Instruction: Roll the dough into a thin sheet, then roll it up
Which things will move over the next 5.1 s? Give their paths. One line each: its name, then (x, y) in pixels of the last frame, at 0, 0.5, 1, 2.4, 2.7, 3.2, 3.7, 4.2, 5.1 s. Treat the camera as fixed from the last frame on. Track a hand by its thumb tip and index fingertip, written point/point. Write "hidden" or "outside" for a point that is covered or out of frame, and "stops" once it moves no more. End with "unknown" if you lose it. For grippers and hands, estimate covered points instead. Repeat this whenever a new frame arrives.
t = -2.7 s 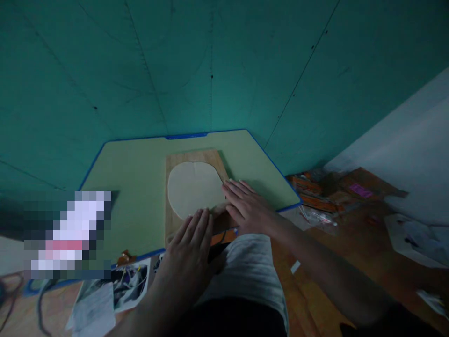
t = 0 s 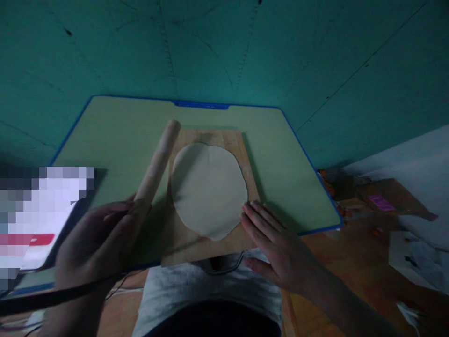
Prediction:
wooden rolling pin: hidden (209, 206) (188, 197) (187, 190) (202, 195) (187, 197) (200, 192) (196, 177) (195, 184)
right hand: (243, 264)/(239, 215) (224, 167)/(219, 146) (175, 147)/(170, 133) (167, 137)/(157, 135) (189, 159)/(179, 146) (171, 148)/(166, 140) (232, 169)/(226, 169) (208, 170)/(211, 148) (204, 221)/(200, 184)

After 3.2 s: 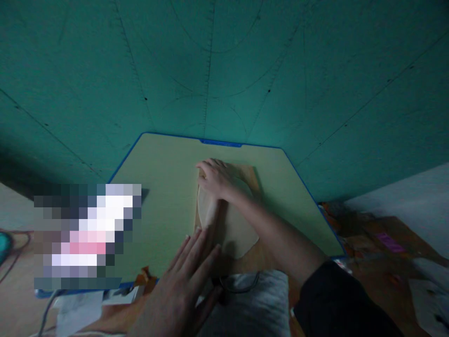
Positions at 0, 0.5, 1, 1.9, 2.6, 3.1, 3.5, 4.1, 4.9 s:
wooden rolling pin: (212, 217) (222, 213) (217, 200) (218, 207) (229, 193) (227, 196) (241, 191) (231, 196) (226, 200)
left hand: (209, 278)/(220, 245) (173, 238)/(199, 218) (207, 194)/(197, 178) (201, 197)/(203, 181) (232, 161)/(230, 161) (229, 171)/(231, 163) (254, 153)/(248, 158) (235, 171)/(236, 164) (216, 182)/(217, 168)
right hand: (200, 175)/(195, 168) (249, 196)/(242, 196) (229, 195)/(230, 177) (226, 240)/(223, 207) (235, 225)/(229, 199) (233, 231)/(228, 206) (251, 218)/(247, 193) (233, 234)/(230, 207) (222, 242)/(230, 207)

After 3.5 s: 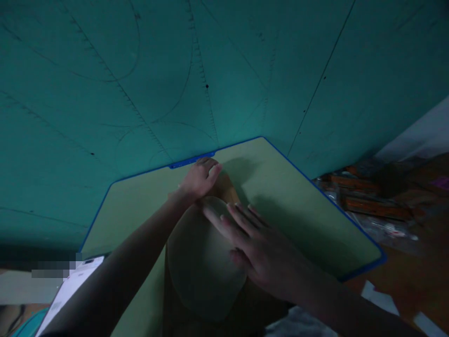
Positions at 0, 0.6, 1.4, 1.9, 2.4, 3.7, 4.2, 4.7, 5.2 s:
wooden rolling pin: (215, 216) (203, 229) (200, 235) (213, 196) (206, 225) (199, 214) (199, 196) (205, 228) (182, 243)
left hand: (219, 164)/(221, 169) (205, 193)/(209, 181) (185, 215)/(189, 195) (198, 174)/(197, 170) (194, 240)/(189, 212) (194, 237)/(180, 208) (185, 196)/(180, 187) (213, 270)/(193, 236) (182, 293)/(184, 264)
right hand: (229, 252)/(218, 220) (206, 288)/(200, 248) (195, 303)/(200, 247) (219, 181)/(229, 170) (218, 230)/(219, 201) (211, 199)/(213, 188) (202, 177)/(203, 169) (223, 216)/(217, 201) (147, 217)/(150, 200)

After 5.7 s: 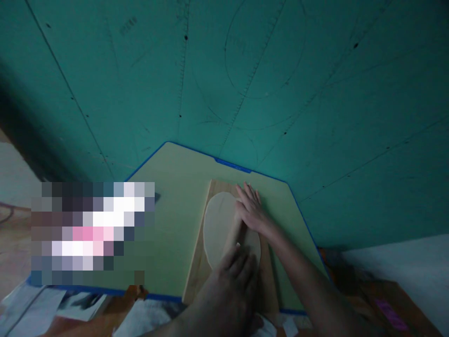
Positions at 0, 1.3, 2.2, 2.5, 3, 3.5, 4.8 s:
wooden rolling pin: (235, 234) (206, 226) (206, 232) (213, 234) (230, 232) (238, 225) (195, 219)
left hand: (269, 316)/(261, 270) (206, 263)/(204, 225) (194, 262)/(203, 234) (198, 261)/(204, 237) (210, 259)/(209, 239) (241, 240)/(222, 242) (184, 231)/(169, 244)
right hand: (238, 202)/(236, 186) (187, 182)/(188, 169) (191, 186)/(192, 179) (200, 195)/(199, 185) (232, 207)/(229, 193) (247, 210)/(244, 209) (246, 195)/(246, 199)

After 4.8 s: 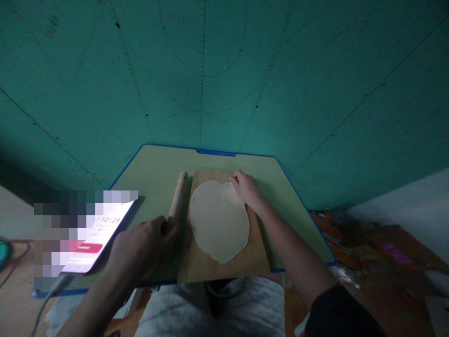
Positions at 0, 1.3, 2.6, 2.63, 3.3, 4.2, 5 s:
wooden rolling pin: (175, 211) (170, 229) (170, 229) (170, 229) (170, 229) (170, 229) (176, 212)
flat sheet of dough: (219, 220) (222, 219) (224, 223) (224, 224) (250, 241) (230, 229) (226, 230)
left hand: (172, 224)/(162, 239) (210, 182)/(207, 188) (217, 185)/(212, 190) (217, 185)/(213, 190) (229, 184)/(216, 191) (229, 205)/(231, 192) (179, 210)/(165, 226)
right hand: (230, 179)/(232, 182) (236, 188)/(233, 192) (239, 190)/(243, 202) (239, 190)/(244, 203) (278, 192)/(267, 194) (236, 199)/(233, 185) (202, 209)/(209, 187)

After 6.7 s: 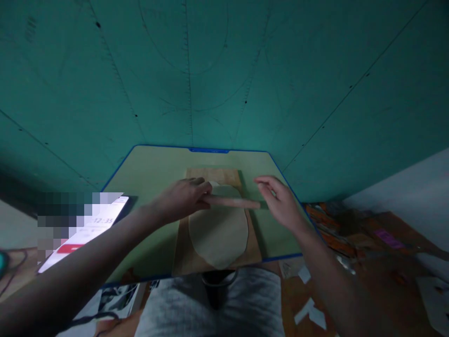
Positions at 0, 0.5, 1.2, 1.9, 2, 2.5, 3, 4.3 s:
wooden rolling pin: (219, 201) (225, 203) (206, 222) (229, 208) (231, 212) (212, 220) (214, 214) (194, 227)
left hand: (205, 205)/(206, 197) (215, 188)/(211, 181) (186, 211)/(193, 196) (226, 186)/(230, 176) (225, 188)/(228, 178) (202, 210)/(210, 193) (204, 210)/(210, 193) (195, 198)/(200, 188)
right hand: (259, 184)/(252, 183) (238, 206)/(234, 192) (210, 267)/(206, 239) (229, 193)/(228, 177) (226, 194)/(227, 179) (203, 224)/(202, 201) (215, 223)/(210, 200) (190, 283)/(170, 245)

